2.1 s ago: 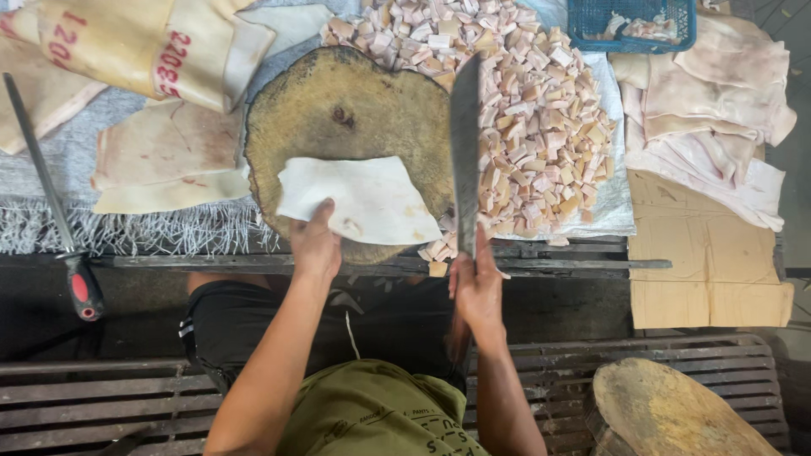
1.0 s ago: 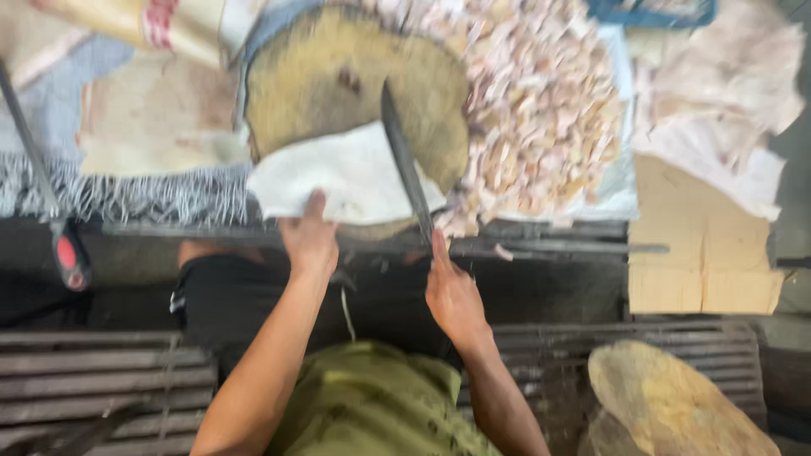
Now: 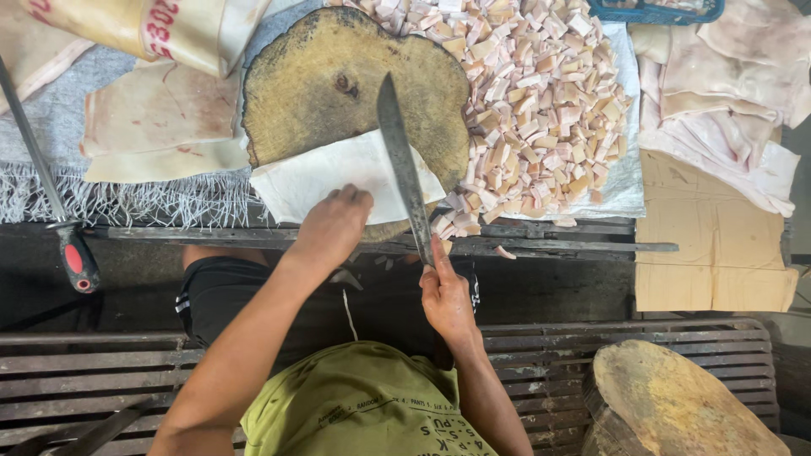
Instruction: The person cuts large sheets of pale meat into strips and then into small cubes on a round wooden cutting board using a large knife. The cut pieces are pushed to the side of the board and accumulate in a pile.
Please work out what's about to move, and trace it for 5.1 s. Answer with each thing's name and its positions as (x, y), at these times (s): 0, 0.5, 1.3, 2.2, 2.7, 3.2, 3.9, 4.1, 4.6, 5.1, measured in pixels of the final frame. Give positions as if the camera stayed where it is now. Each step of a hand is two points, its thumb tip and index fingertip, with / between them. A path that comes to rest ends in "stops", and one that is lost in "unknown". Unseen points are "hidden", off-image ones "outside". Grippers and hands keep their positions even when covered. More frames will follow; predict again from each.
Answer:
large machete-like knife: (409, 190) (449, 183) (650, 211) (381, 177) (401, 176) (420, 175) (419, 156) (583, 144) (410, 170) (619, 147)
left hand: (366, 212)/(364, 206) (371, 193)/(349, 144) (358, 233)/(335, 171) (336, 233)/(314, 162) (338, 233)/(313, 168) (349, 220)/(323, 164) (328, 233)/(317, 196) (326, 229)/(320, 200) (330, 222)/(329, 198) (331, 227)/(328, 205)
right hand: (431, 276)/(439, 236) (456, 278)/(473, 240) (461, 258)/(475, 235) (410, 267)/(413, 226) (418, 273)/(419, 235) (437, 266)/(448, 227) (445, 269)/(461, 232) (471, 280)/(521, 260) (430, 267)/(440, 227) (482, 282)/(534, 274)

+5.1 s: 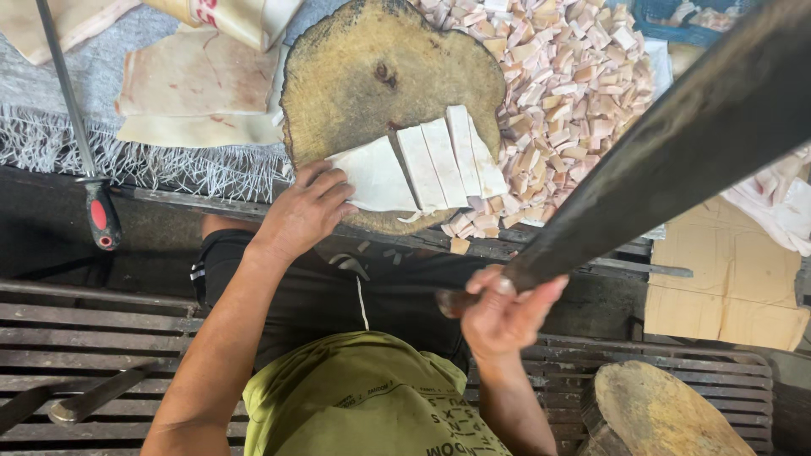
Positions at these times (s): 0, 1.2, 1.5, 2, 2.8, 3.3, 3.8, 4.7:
large machete-like knife: (659, 165) (453, 178) (520, 188) (516, 204) (514, 202) (508, 194) (489, 185) (472, 184)
white sheet of pork skin: (367, 176) (383, 175) (419, 178) (427, 181) (422, 187) (409, 184) hidden hidden
tapered pork skin strip: (487, 162) (487, 162) (487, 163) (490, 171) (485, 177) (461, 174) (396, 72) (404, 73)
left hand: (352, 213)/(352, 191) (355, 204)/(371, 164) (386, 204)/(479, 150) (404, 203)/(491, 146) (408, 189)/(475, 149) (419, 152)/(436, 154) (364, 128)/(399, 100) (370, 153)/(384, 125)
right hand: (499, 285)/(555, 283) (452, 264)/(469, 228) (494, 261)/(523, 230) (489, 266)/(515, 242) (488, 266)/(514, 242) (482, 261)/(508, 235) (471, 253)/(494, 225) (459, 254)/(478, 221)

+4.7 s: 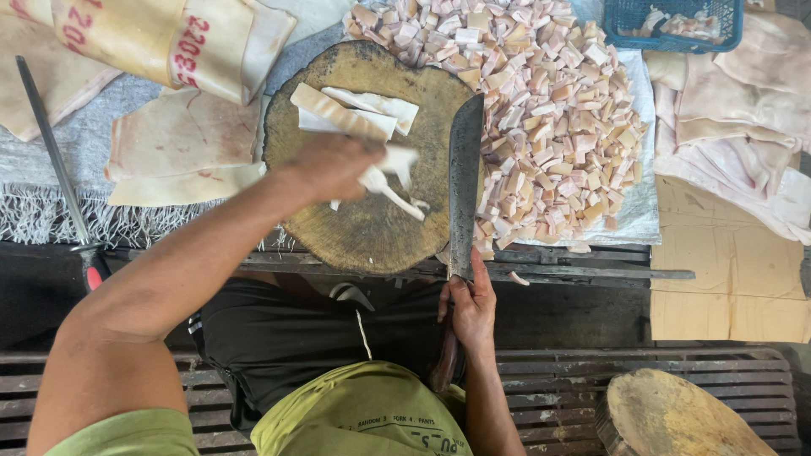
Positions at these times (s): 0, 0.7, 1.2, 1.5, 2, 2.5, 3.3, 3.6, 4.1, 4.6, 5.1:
large machete-like knife: (463, 209) (462, 212) (458, 202) (570, 189) (522, 192) (508, 190) (426, 232) (466, 210) (411, 245) (504, 195) (510, 191)
narrow pork skin strip: (390, 193) (389, 193) (398, 233) (402, 240) (388, 240) (397, 235) (399, 231) (402, 231) (414, 222) hidden hidden
curved tan pork skin strip: hidden hidden (329, 178) (329, 178) (329, 178) (329, 178) (329, 178) (329, 178) (317, 174) (394, 148) (410, 234)
left hand: (358, 190)/(369, 161) (374, 190)/(390, 166) (392, 248)/(400, 219) (399, 255)/(398, 226) (383, 260)/(377, 230) (393, 247)/(391, 229) (401, 244)/(396, 226) (395, 244)/(383, 218) (324, 185)/(309, 161) (380, 170)/(376, 155) (382, 243)/(394, 233)
right hand: (456, 280)/(472, 245) (456, 287)/(473, 249) (462, 296)/(480, 258) (511, 327)/(547, 312) (498, 325)/(524, 297) (492, 325)/(515, 296) (452, 323)/(458, 288) (462, 326)/(486, 303) (453, 344)/(458, 305) (506, 267)/(520, 235) (499, 312)/(521, 282)

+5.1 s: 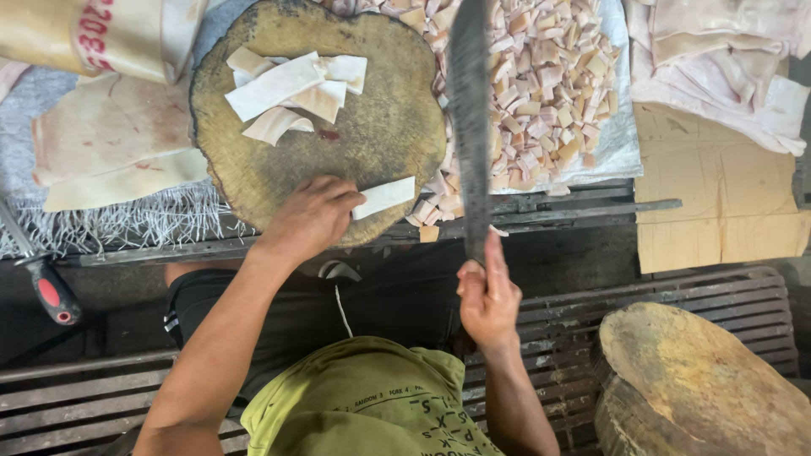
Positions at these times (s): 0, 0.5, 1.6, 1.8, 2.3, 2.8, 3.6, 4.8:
large machete-like knife: (473, 139) (450, 152) (420, 186) (381, 220) (461, 147) (436, 172) (456, 156) (385, 211)
curled pork skin strip: (276, 123) (276, 123) (276, 123) (287, 124) (298, 127) (373, 183) (372, 197) (390, 189)
wide white pork skin strip: (275, 86) (275, 86) (275, 86) (275, 86) (275, 86) (275, 86) (275, 86) (297, 88)
left hand: (349, 214)/(359, 202) (331, 214)/(353, 203) (326, 169)/(324, 145) (292, 146)/(276, 114) (295, 128)/(289, 100) (375, 198)/(371, 182) (368, 203)/(354, 187) (288, 125)/(261, 70)
right hand: (477, 268)/(495, 234) (467, 277)/(483, 244) (450, 294)/(458, 255) (445, 298)/(442, 259) (478, 230)/(485, 195) (452, 271)/(464, 233) (472, 284)/(489, 247) (440, 309)/(438, 268)

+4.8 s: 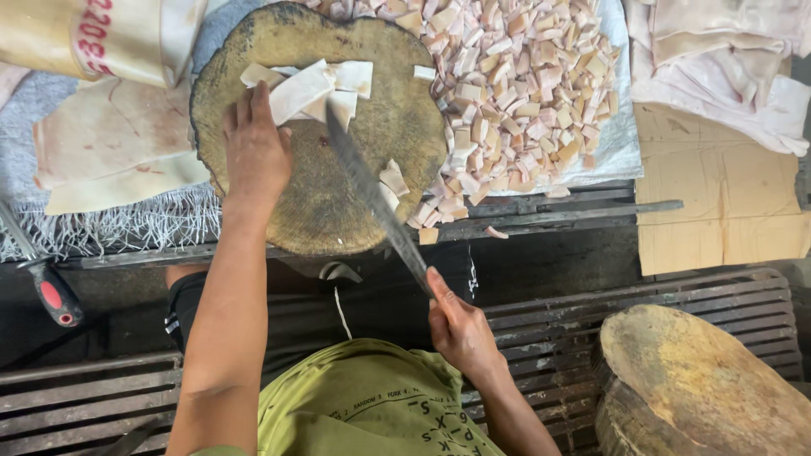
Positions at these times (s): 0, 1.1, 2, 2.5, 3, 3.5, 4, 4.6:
large machete-like knife: (384, 213) (435, 175) (400, 191) (394, 191) (388, 200) (380, 207) (401, 203) (458, 169)
wide white pork skin strip: (294, 92) (361, 205) (361, 206) (364, 207) (364, 205) (359, 204) hidden hidden
long tan pork skin strip: (308, 99) (308, 99) (308, 99) (308, 99) (308, 99) (308, 99) (302, 99) (308, 116)
left hand: (287, 128)/(260, 73) (344, 210)/(342, 197) (343, 204)/(339, 191) (352, 197)/(347, 188) (356, 196)/(351, 190) (344, 196)/(340, 187) (262, 116)/(265, 61) (300, 125)/(297, 92)
right hand: (439, 311)/(437, 270) (456, 277)/(468, 238) (435, 288)/(439, 249) (434, 286)/(436, 246) (434, 289)/(432, 251) (427, 294)/(429, 255) (455, 271)/(462, 273) (469, 251)/(479, 217)

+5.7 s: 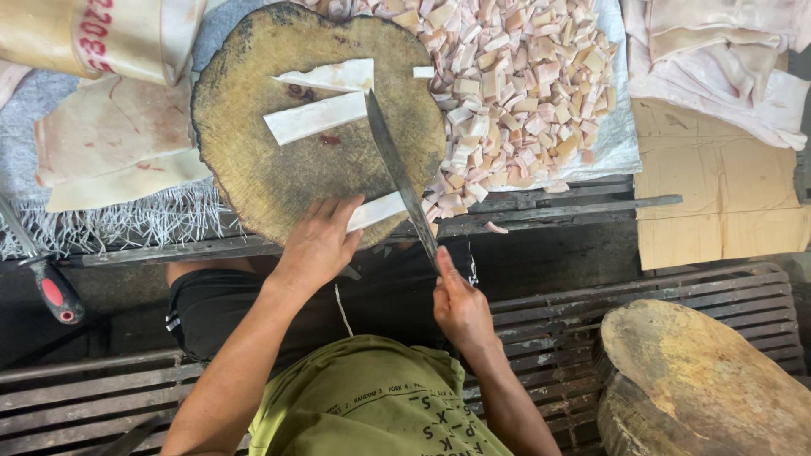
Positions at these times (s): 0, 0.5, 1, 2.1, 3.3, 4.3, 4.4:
large machete-like knife: (407, 193) (401, 188) (402, 188) (402, 194) (461, 149) (433, 161) (488, 148)
long white pork skin strip: (316, 118) (316, 118) (316, 118) (316, 118) (371, 201) (356, 214) (359, 211)
left hand: (358, 231)/(358, 197) (369, 224)/(364, 184) (375, 217)/(368, 176) (349, 218)/(337, 186) (363, 229)/(363, 196) (326, 250)/(338, 222) (323, 250)/(339, 222)
right hand: (443, 282)/(445, 244) (438, 282)/(439, 242) (442, 279)/(443, 238) (436, 294)/(444, 258) (475, 261)/(490, 225) (458, 283)/(471, 250) (470, 284)/(491, 255)

